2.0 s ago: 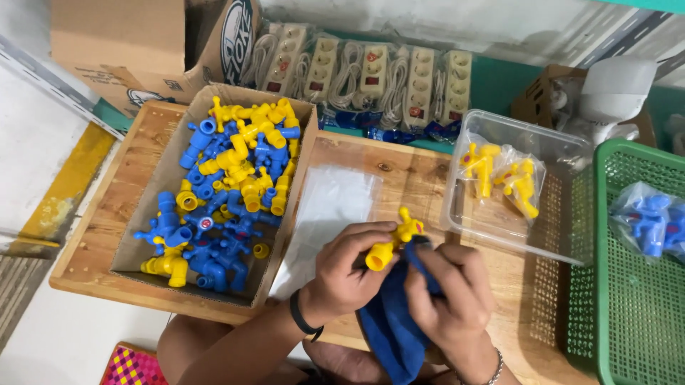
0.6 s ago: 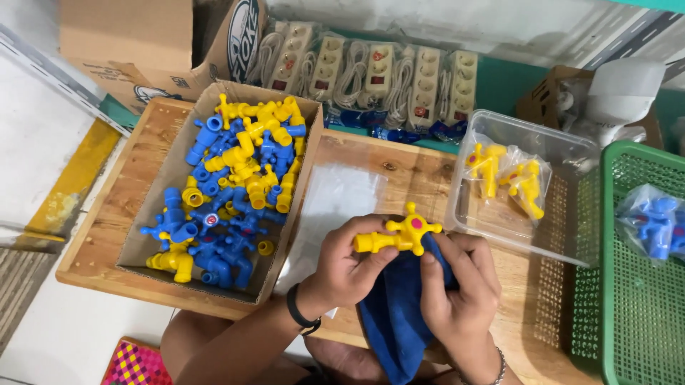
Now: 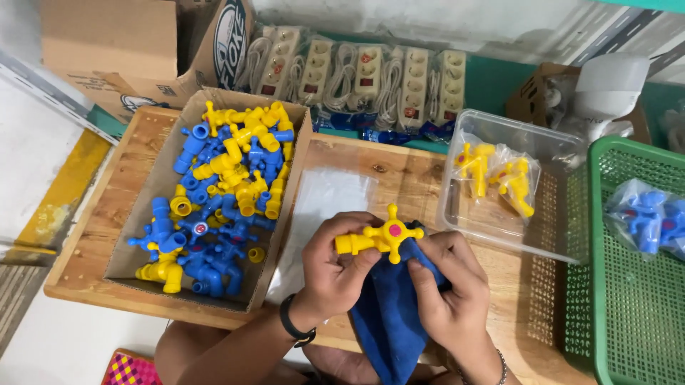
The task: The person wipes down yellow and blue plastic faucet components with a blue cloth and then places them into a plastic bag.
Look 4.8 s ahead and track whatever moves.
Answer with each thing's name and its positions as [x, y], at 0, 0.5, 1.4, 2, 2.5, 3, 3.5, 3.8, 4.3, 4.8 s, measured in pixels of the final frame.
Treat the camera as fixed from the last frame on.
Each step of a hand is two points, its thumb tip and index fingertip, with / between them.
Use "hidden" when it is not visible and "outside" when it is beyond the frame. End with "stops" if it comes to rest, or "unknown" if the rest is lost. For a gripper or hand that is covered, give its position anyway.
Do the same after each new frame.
yellow plastic faucet with red dot: [381, 236] [382, 238] [364, 234] [363, 239] [375, 247] [378, 235] [334, 203] stops
blue cloth: [391, 308] [380, 306] [372, 328] [355, 322] [380, 332] [435, 345] [395, 291] stops
clear plastic bag: [324, 219] [324, 219] [324, 219] [324, 219] [324, 219] [324, 219] [324, 219] [324, 219] [324, 219] [328, 259]
left hand: [376, 250]/[367, 226] [365, 242]/[383, 223] [355, 222]/[373, 219] [353, 227]/[376, 229] [372, 235]/[387, 229] [373, 230]/[370, 225] [322, 199]/[322, 198] [322, 201]/[324, 199] [322, 200]/[322, 197] [328, 198]/[325, 199]
right hand: [415, 259]/[411, 242] [413, 260]/[403, 235] [398, 269]/[397, 259] [402, 271]/[405, 244] [399, 270]/[395, 245] [418, 271]/[425, 260] [310, 344]/[320, 287] [321, 307]/[327, 299] [318, 314]/[315, 286] [326, 275]/[336, 280]

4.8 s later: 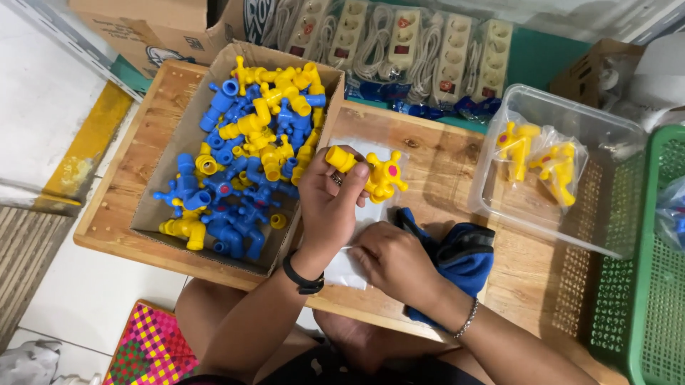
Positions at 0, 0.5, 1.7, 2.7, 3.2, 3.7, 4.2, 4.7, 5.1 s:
yellow plastic faucet with red dot: [372, 173] [377, 198] [386, 194] [452, 254] [407, 240] [477, 215] [432, 188] [478, 176] [489, 180]
clear plastic bag: [359, 230] [415, 183] [401, 165] [409, 192] [409, 198] [411, 199] [413, 230] [407, 206] [415, 222]
left hand: [365, 165]/[360, 167] [367, 182]/[381, 177] [387, 193]/[384, 178] [381, 185]/[352, 154] [405, 189]/[376, 142] [395, 186]/[392, 182] [424, 207]/[420, 209] [399, 195]/[394, 201] [400, 222]/[396, 223]
right hand: [351, 246]/[359, 252] [449, 181]/[446, 167] [345, 256]/[353, 232] [509, 201]/[473, 228] [398, 209]/[414, 219] [526, 176]/[524, 193] [433, 199]/[463, 152] [488, 176]/[508, 144] [499, 185]/[519, 156]

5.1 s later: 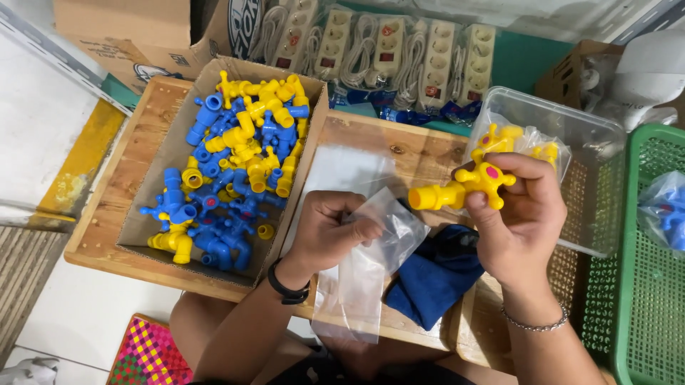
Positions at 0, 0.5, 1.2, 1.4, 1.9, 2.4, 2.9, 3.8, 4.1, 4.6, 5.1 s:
yellow plastic faucet with red dot: [466, 188] [462, 197] [437, 203] [421, 207] [423, 205] [421, 211] [405, 227] [392, 223] [399, 221] [405, 207] [414, 205]
clear plastic bag: [385, 235] [372, 221] [378, 220] [378, 220] [380, 215] [374, 221] [382, 227] [377, 227] [380, 222] [372, 201] [378, 197]
left hand: [379, 233]/[377, 233] [385, 214]/[379, 208] [393, 225]/[387, 196] [376, 202]/[380, 203] [359, 195]/[364, 193] [353, 195]/[359, 191] [373, 207]/[379, 205] [369, 198]/[379, 202] [380, 205]/[386, 208] [373, 207]/[363, 167] [387, 207]/[381, 209]
right hand: [474, 193]/[493, 164] [470, 201]/[484, 168] [441, 213]/[470, 186] [431, 222]/[446, 191] [433, 217]/[443, 186] [429, 224]/[437, 195] [414, 243]/[407, 218] [399, 237]/[400, 225] [388, 231]/[398, 187] [406, 211]/[414, 202] [410, 208]/[428, 201]

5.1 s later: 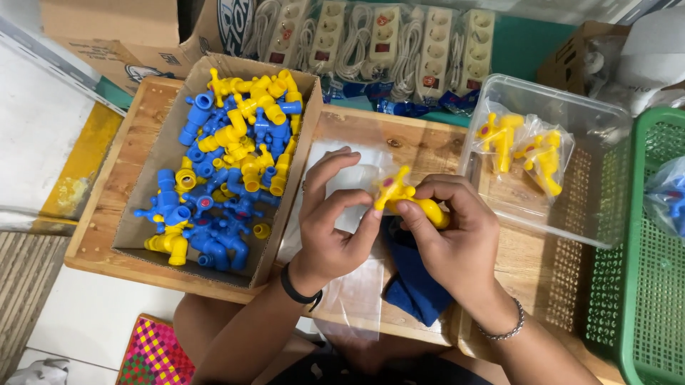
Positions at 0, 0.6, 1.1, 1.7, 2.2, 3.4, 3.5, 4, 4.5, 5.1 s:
yellow plastic faucet with red dot: [407, 199] [398, 197] [390, 212] [385, 211] [372, 217] hidden hidden [384, 224] [371, 213] [357, 200]
clear plastic bag: [369, 192] [380, 209] [378, 239] [382, 219] [374, 215] [375, 196] [374, 193] [404, 203] [406, 185] [370, 174]
left hand: [378, 203]/[372, 205] [382, 203]/[384, 202] [369, 194]/[370, 191] [360, 183]/[357, 192] [358, 195]/[361, 198] [355, 190]/[363, 186] [354, 193]/[362, 188] [419, 245]/[414, 177] [401, 235]/[379, 183] [395, 226]/[356, 165]
right hand: [403, 202]/[421, 194] [393, 205]/[398, 188] [403, 214]/[404, 186] [405, 217]/[405, 221] [405, 231]/[397, 212] [395, 213]/[401, 202] [402, 201]/[401, 195] [471, 188]/[471, 182] [477, 179]/[469, 180] [424, 175]/[449, 148]

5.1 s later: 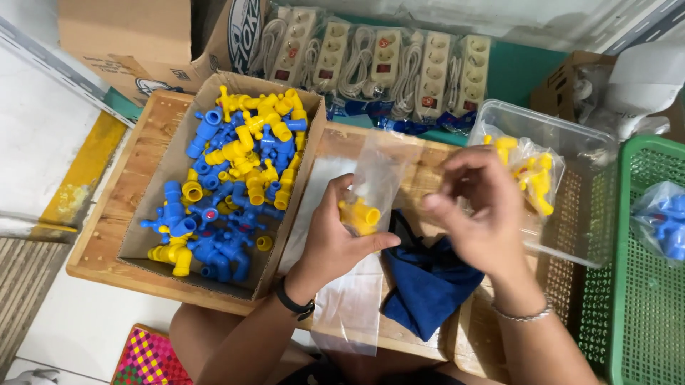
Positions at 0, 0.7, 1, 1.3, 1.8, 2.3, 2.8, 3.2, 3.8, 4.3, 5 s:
yellow plastic faucet with red dot: [360, 215] [372, 238] [371, 237] [380, 252] [382, 257] [385, 252] [391, 257] [378, 246] [364, 241] [372, 244] [382, 242]
clear plastic bag: [372, 190] [383, 211] [381, 210] [394, 227] [400, 223] [403, 218] [403, 222] [394, 214] [375, 206] [378, 214] [381, 230]
left hand: [396, 241]/[358, 181] [365, 218]/[360, 199] [351, 206]/[354, 208] [364, 216]/[365, 223] [360, 217]/[359, 226] [391, 240]/[360, 200] [385, 222]/[395, 243] [358, 210]/[363, 241] [345, 201]/[360, 226] [346, 212]/[366, 208] [374, 242]/[366, 220]
right hand: [425, 194]/[448, 169] [381, 224]/[385, 227] [391, 234]/[398, 226] [416, 222]/[433, 168] [475, 192]/[479, 166] [388, 219]/[393, 237] [411, 199]/[416, 234] [401, 210]/[401, 224] [360, 243]/[363, 210] [385, 236]/[377, 218] [396, 237]/[398, 214]

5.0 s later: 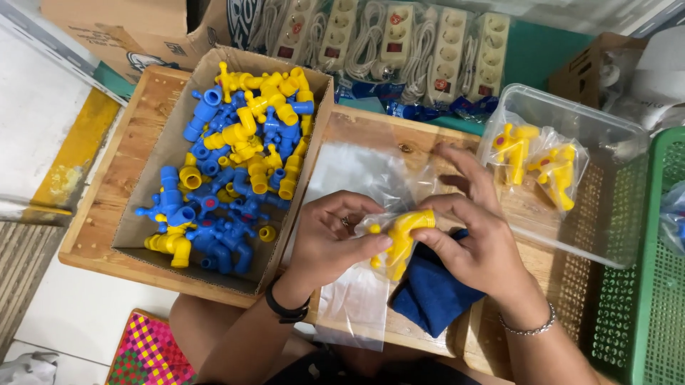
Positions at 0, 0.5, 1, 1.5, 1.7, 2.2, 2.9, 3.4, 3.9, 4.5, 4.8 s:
yellow plastic faucet with red dot: [399, 240] [393, 234] [383, 222] [393, 203] [391, 200] [576, 160] [605, 175] [604, 173] [598, 176] [612, 174] [611, 176]
clear plastic bag: [398, 227] [387, 234] [383, 217] [392, 203] [389, 199] [575, 154] [609, 166] [604, 162] [597, 167] [612, 165] [612, 165]
left hand: [391, 240]/[382, 215] [379, 226]/[369, 197] [367, 209]/[335, 198] [391, 249]/[361, 164] [395, 239]/[358, 163] [576, 188]/[541, 119] [612, 174]/[604, 146] [590, 171]/[587, 167] [577, 188]/[584, 175] [582, 192]/[616, 168] [582, 193]/[619, 168]
right hand: [416, 235]/[417, 210] [414, 215]/[412, 225] [378, 249]/[379, 226] [396, 218]/[400, 199] [396, 216]/[397, 203] [574, 185]/[587, 179] [580, 210]/[601, 185] [605, 188]/[626, 169] [601, 197]/[603, 177] [604, 197]/[615, 176] [595, 198]/[614, 172]

